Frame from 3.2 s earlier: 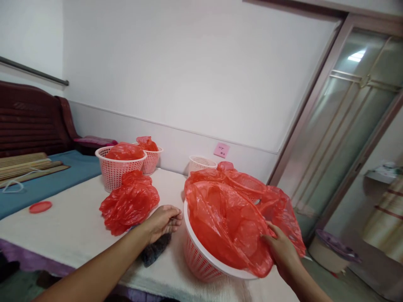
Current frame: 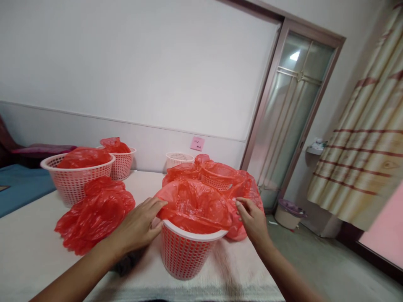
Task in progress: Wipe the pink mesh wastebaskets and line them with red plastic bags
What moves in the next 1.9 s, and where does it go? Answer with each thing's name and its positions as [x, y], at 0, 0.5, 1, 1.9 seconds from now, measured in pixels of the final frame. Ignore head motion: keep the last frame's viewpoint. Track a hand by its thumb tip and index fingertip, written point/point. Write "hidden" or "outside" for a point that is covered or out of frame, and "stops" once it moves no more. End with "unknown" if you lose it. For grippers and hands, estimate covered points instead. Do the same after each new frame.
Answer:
left hand: [160, 221]/[169, 207] [159, 217]/[160, 220] [167, 229]/[178, 208] [158, 240]/[165, 236]
right hand: [233, 202]/[232, 202] [220, 228]/[223, 235] [220, 236]/[221, 244] [222, 245]/[215, 246]

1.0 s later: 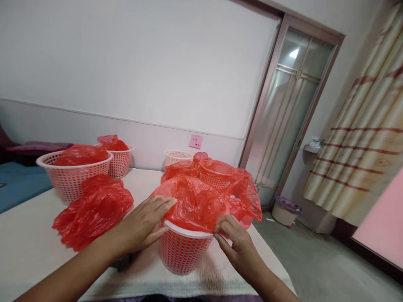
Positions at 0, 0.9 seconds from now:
left hand: [165, 226]/[176, 205] [157, 236]/[163, 232]
right hand: [217, 232]/[218, 240] [219, 241]/[212, 242]

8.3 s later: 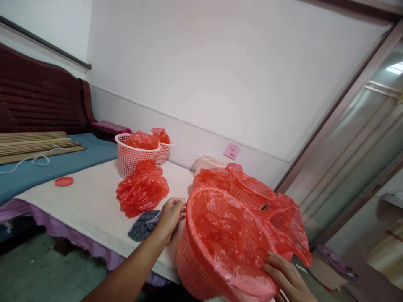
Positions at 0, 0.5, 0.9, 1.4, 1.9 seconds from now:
left hand: [186, 197]/[185, 204] [201, 187]/[198, 189] [197, 190]/[195, 196] [198, 201]/[193, 214] [197, 206]/[191, 215]
right hand: [272, 288]/[262, 268] [270, 294]/[262, 274] [271, 292]/[263, 271] [268, 274]/[261, 256] [294, 278]/[288, 257]

